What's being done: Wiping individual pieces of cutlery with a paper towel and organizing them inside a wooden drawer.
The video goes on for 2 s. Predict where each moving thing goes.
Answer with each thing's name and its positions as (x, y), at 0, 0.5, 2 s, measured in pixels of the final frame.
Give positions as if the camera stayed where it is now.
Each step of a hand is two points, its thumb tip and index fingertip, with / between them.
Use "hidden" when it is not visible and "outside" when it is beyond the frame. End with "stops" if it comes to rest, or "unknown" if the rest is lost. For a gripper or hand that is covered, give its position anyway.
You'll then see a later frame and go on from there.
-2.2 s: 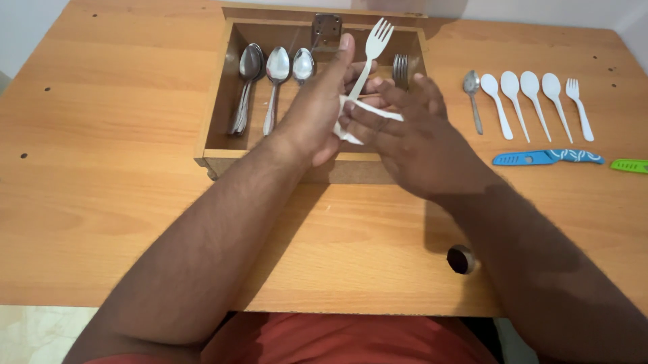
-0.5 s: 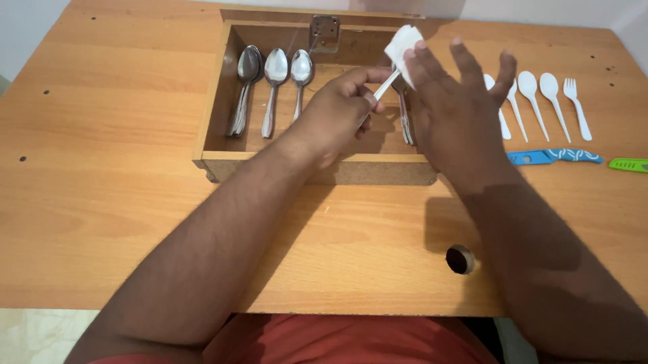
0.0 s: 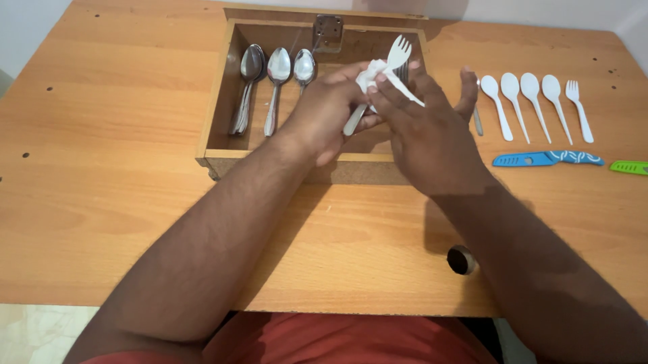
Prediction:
white paper towel: (383, 81) (364, 114) (494, 54)
cream plastic fork: (377, 86) (351, 93) (364, 101)
left hand: (361, 97)/(375, 67) (349, 78)/(358, 59) (371, 93)/(360, 80)
right hand: (394, 123)/(371, 93) (378, 144)/(344, 129) (513, 64)/(505, 46)

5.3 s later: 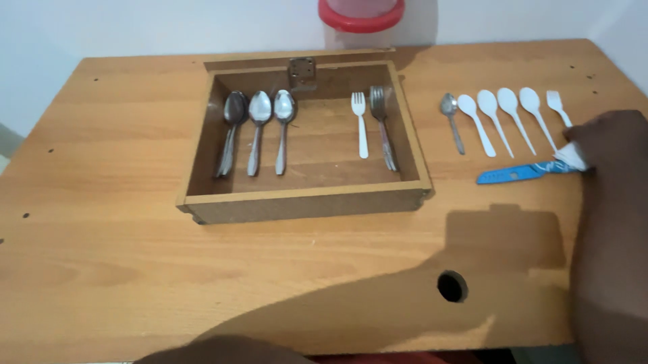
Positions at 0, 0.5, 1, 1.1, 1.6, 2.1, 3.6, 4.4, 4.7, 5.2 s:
white paper towel: (572, 157) (577, 155) (601, 127) (577, 116) (401, 173) (425, 129) (370, 97) (363, 100) (336, 156) (342, 138)
white plastic fork: (561, 111) (583, 114) (630, 67) (602, 47) (359, 102) (355, 101) (359, 118) (359, 117) (342, 115) (363, 108)
right hand: (572, 137)/(588, 140) (575, 136)/(583, 137) (610, 81)/(607, 83) (590, 75)/(599, 72) (366, 145)/(371, 130) (449, 119)/(420, 90) (382, 135)/(357, 102) (380, 132)/(354, 109) (358, 175)/(326, 157) (367, 163)/(336, 141)

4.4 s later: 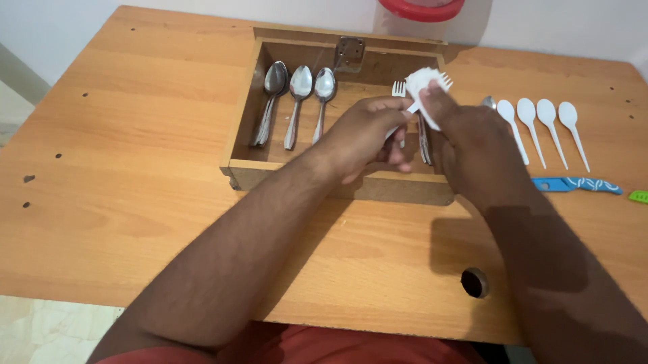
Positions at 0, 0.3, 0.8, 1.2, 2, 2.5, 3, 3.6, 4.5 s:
white paper towel: (425, 89) (383, 143) (390, 125) (416, 89) (496, 56) (440, 75) (427, 81) (394, 131) (483, 82)
white plastic fork: (415, 106) (400, 101) (423, 97) (417, 103) (412, 97) (423, 105) (418, 98) (389, 88) (389, 89)
left hand: (404, 109)/(418, 111) (368, 61)/(411, 96) (380, 69)/(425, 101) (413, 117)/(420, 113) (403, 109)/(413, 120) (416, 117)/(424, 122) (403, 98)/(416, 101) (384, 103)/(398, 97) (390, 89)/(393, 109)
right hand: (436, 125)/(414, 97) (402, 165)/(374, 142) (411, 154)/(384, 128) (425, 126)/(418, 96) (497, 94)/(503, 50) (454, 120)/(444, 78) (432, 125)/(430, 85) (424, 143)/(397, 124) (497, 106)/(490, 74)

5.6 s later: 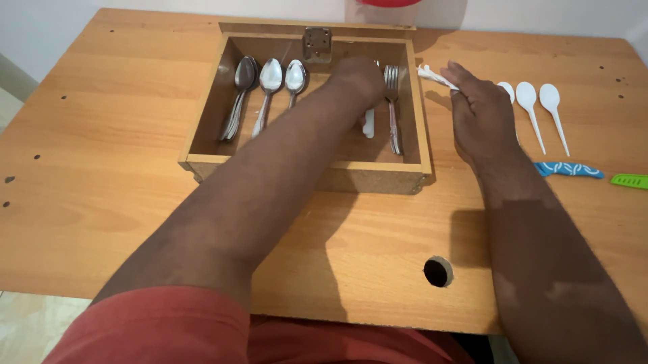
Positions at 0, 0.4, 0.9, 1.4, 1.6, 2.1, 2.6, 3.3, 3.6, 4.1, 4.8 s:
white paper towel: (435, 77) (436, 79) (436, 80) (436, 81) (436, 82) (435, 83) (433, 85) (435, 85) (496, 67) (606, 99) (529, 55)
cream plastic fork: (371, 117) (371, 117) (371, 117) (371, 117) (371, 117) (372, 118) (363, 120) (369, 119) (371, 118) (351, 97) (351, 97)
white plastic fork: (366, 117) (373, 119) (370, 119) (367, 116) (367, 114) (361, 126) (360, 122) (368, 119) (371, 118) (351, 97) (351, 97)
white plastic spoon: (555, 113) (555, 113) (555, 113) (555, 113) (555, 113) (555, 113) (555, 113) (555, 113) (555, 113) (555, 113) (515, 60)
left hand: (375, 86)/(364, 99) (381, 91)/(374, 95) (369, 85)/(368, 91) (369, 84)/(369, 88) (361, 84)/(360, 89) (386, 96)/(370, 92) (365, 91)/(358, 89) (367, 86)/(365, 89) (379, 91)/(367, 84) (377, 67)/(360, 70) (364, 116)/(370, 131)
right hand: (459, 97)/(445, 71) (458, 97)/(444, 74) (456, 97)/(442, 76) (457, 99)/(443, 79) (457, 100)/(443, 80) (458, 101)/(442, 81) (454, 101)/(440, 82) (455, 101)/(440, 82) (527, 83)/(514, 62) (621, 113)/(611, 114) (515, 78)/(521, 80)

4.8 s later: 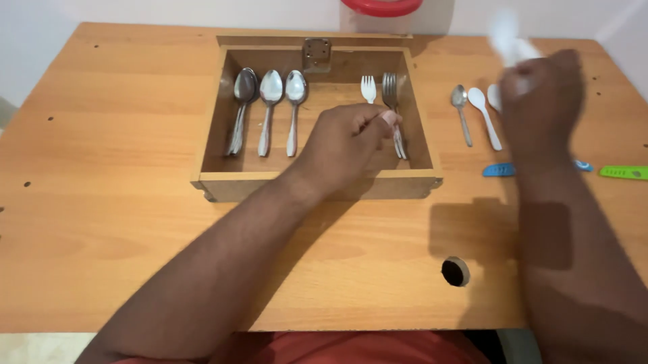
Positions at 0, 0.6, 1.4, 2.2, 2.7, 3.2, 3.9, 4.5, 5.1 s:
white paper towel: (525, 56) (403, 90) (374, 97) (381, 95) (396, 93) (389, 88) (384, 117) (410, 77) (460, 68)
white plastic spoon: (512, 61) (350, 91) (375, 106) (378, 106) (375, 111) (375, 104) (368, 95) (379, 106) (341, 96)
left hand: (389, 120)/(392, 134) (350, 95)/(367, 102) (368, 118)/(370, 132) (369, 117)/(372, 131) (372, 117)/(382, 127) (367, 107)/(383, 107) (357, 86)/(383, 105) (370, 118)/(390, 115) (327, 83)/(322, 74)
right hand: (514, 77)/(520, 79) (413, 111)/(411, 103) (401, 131)/(380, 101) (397, 124)/(381, 102) (409, 127)/(386, 106) (393, 127)/(377, 99) (386, 148)/(351, 128) (414, 109)/(398, 86) (484, 98)/(467, 77)

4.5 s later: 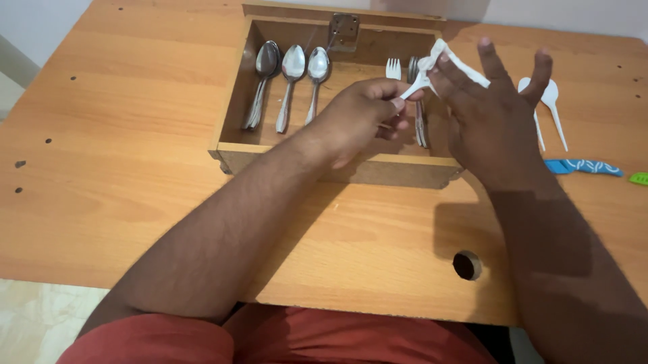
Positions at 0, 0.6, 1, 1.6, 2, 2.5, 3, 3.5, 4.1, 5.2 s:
white paper towel: (446, 63) (497, 59) (561, 61) (584, 81) (594, 94) (593, 108) (568, 109) (582, 59) (581, 54) (484, 64)
white plastic spoon: (413, 89) (376, 79) (375, 87) (374, 95) (376, 100) (385, 90) (390, 85) stops
white plastic spoon: (555, 110) (555, 110) (555, 110) (555, 110) (555, 110) (555, 110) (560, 108) (566, 62) (476, 105) (457, 100)
left hand: (399, 103)/(420, 102) (355, 66)/(350, 56) (349, 86)/(346, 83) (360, 98)/(352, 90) (352, 103)/(354, 94) (365, 107)/(367, 98) (367, 87)/(372, 60) (441, 112)/(445, 115) (412, 97)/(418, 90) (459, 128)/(451, 149)
right hand: (446, 98)/(431, 72) (518, 93)/(504, 68) (588, 90)/(568, 70) (615, 105)/(596, 88) (618, 116)/(603, 100) (608, 122)/(624, 94) (565, 129)/(572, 119) (578, 80)/(588, 64) (577, 76)/(590, 49) (475, 98)/(482, 68)

